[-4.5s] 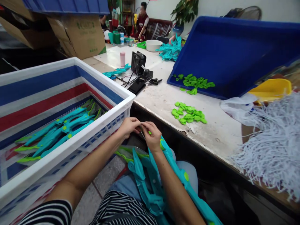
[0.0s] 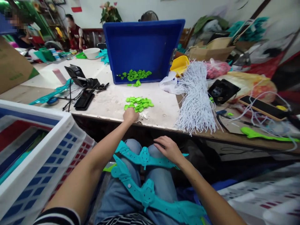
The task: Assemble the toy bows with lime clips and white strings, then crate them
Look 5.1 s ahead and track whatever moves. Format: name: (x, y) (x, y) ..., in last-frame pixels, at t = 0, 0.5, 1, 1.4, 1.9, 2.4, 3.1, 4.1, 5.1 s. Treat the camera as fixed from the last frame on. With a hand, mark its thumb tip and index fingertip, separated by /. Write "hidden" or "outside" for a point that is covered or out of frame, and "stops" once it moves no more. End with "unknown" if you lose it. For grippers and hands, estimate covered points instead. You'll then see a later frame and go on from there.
teal and lime toy bow: (144, 157) (144, 157) (144, 157) (149, 158) (150, 163) (150, 158) (146, 155) stops
teal and lime toy bow: (148, 194) (148, 194) (142, 199) stops
lime plastic clip: hidden hidden (143, 111) (152, 122) (151, 162) (149, 165) hidden hidden hidden
lime plastic clip: hidden hidden (138, 115) (138, 115) (138, 115) (138, 115) (140, 111) (147, 156) (147, 158)
left hand: (137, 113)/(134, 110) (138, 119)/(136, 113) (131, 194)/(132, 189) (145, 160)/(148, 154) (153, 154)/(145, 158) (153, 164)/(148, 159) (146, 157)/(145, 144) (151, 143)/(148, 151) (149, 154)/(148, 154)
right hand: (154, 143)/(152, 141) (140, 113)/(140, 111) (140, 112)/(140, 111) (151, 124)/(150, 122) (151, 167)/(147, 163) (148, 166)/(151, 152) (141, 112)/(140, 113) (149, 160)/(145, 157) (145, 160)/(146, 145)

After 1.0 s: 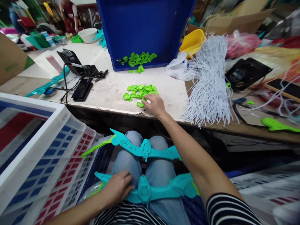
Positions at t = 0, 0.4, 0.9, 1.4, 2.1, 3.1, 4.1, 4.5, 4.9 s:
teal and lime toy bow: (146, 149) (151, 150) (153, 155) (153, 150) (149, 147) (149, 149) (150, 148) (153, 151) (151, 149)
lime plastic clip: (145, 100) (156, 112) (153, 154) (152, 157) hidden hidden hidden hidden hidden
lime plastic clip: (140, 104) (140, 104) (140, 104) (140, 104) (142, 101) (150, 148) (149, 150) (153, 150) (151, 148)
left hand: (132, 184)/(133, 179) (147, 152)/(150, 146) (156, 147)/(147, 150) (156, 156)/(151, 151) (149, 149)/(147, 136) (154, 135)/(150, 143) (151, 146)/(151, 146) (153, 145)/(154, 138) (149, 188)/(149, 170)
right hand: (143, 101)/(143, 100) (154, 115)/(153, 113) (154, 160)/(150, 155) (150, 158)/(153, 144) (143, 101)/(142, 103) (151, 153)/(148, 149) (147, 152)/(149, 137) (154, 122)/(151, 120) (147, 94)/(147, 93)

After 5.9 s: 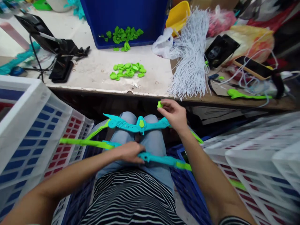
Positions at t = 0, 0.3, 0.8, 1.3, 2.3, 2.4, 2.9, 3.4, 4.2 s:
teal and lime toy bow: (144, 155) (144, 151) (143, 149) (145, 151) (141, 155) (140, 156) (140, 157) (140, 153) (139, 146)
lime plastic clip: (160, 104) (147, 153) (143, 149) hidden hidden hidden hidden hidden hidden
lime plastic clip: hidden hidden hidden hidden hidden hidden hidden (148, 82) (139, 144)
right hand: (157, 107)/(158, 103) (148, 156)/(146, 152) (142, 153)/(143, 149) (146, 145)/(143, 135) (149, 84)/(146, 86) (149, 86)/(145, 89) (143, 85)/(144, 86) (146, 85)/(147, 85) (139, 150)/(137, 147)

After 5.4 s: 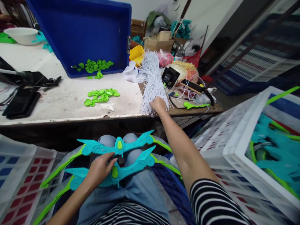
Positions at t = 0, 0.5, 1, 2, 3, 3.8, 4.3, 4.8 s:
teal and lime toy bow: (115, 174) (114, 176) (122, 175) (122, 175) (122, 175) (122, 175) (120, 174) (127, 175)
white string: hidden (168, 118) (177, 144) (174, 151) (176, 182) (158, 180) (136, 189) (124, 192)
white string: hidden (171, 119) (186, 139) (179, 136) (187, 178) (183, 175) (171, 170) (181, 167)
left hand: (115, 158)/(115, 154) (137, 163)/(137, 160) (173, 182)/(172, 184) (182, 185)/(180, 186) (174, 179)/(176, 181) (152, 182)/(151, 186) (113, 195)/(108, 203) (76, 221)/(75, 224)

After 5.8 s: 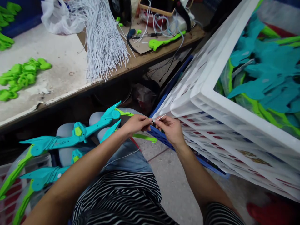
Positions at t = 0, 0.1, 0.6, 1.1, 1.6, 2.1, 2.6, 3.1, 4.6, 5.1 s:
teal and lime toy bow: (79, 133) (79, 133) (79, 133) (79, 131) (82, 132) (80, 129) (80, 132) (69, 132) (19, 158) (26, 158)
white string: (158, 119) (157, 120) (143, 125) (151, 118) (151, 119) (88, 133) (50, 166) outside outside outside
left hand: (152, 120)/(150, 128) (145, 123)/(144, 129) (146, 144)/(147, 148) (146, 125)/(147, 126) (150, 122)/(147, 125) (11, 150)/(14, 157) (25, 169)/(43, 160) outside outside outside
right hand: (154, 120)/(155, 122) (155, 120)/(155, 123) (152, 122)/(151, 123) (150, 121)/(148, 121) (152, 122)/(149, 119) (149, 118)/(150, 108) (71, 141)/(61, 136) (69, 133)/(62, 130) outside outside

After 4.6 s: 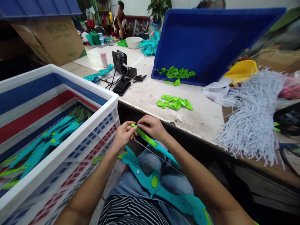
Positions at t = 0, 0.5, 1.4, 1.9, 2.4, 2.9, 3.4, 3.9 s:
teal and lime toy bow: (164, 152) (176, 162) (181, 168) (185, 173) (188, 175) (178, 162) (178, 164) (178, 164)
teal and lime toy bow: (154, 182) (154, 182) (154, 182) (154, 182) (154, 182) (154, 182) (155, 187) (167, 208)
white string: (158, 200) (158, 200) (158, 200) (158, 200) (158, 200) (174, 212) (150, 198) (129, 186)
white string: (164, 161) (172, 162) (208, 179) (218, 189) (217, 186) (194, 159) stops
left hand: (138, 126)/(136, 124) (137, 132)/(141, 131) (137, 125)/(135, 126) (135, 127)/(137, 127) (139, 121)/(141, 122) (122, 164)/(121, 164) (126, 181)/(123, 187) (113, 153)/(112, 153)
right hand: (138, 123)/(137, 125) (163, 101)/(162, 104) (136, 124)/(131, 123) (136, 125)/(133, 127) (160, 130)/(156, 131) (167, 156)/(167, 147) (120, 160)/(116, 154) (128, 160)/(126, 148)

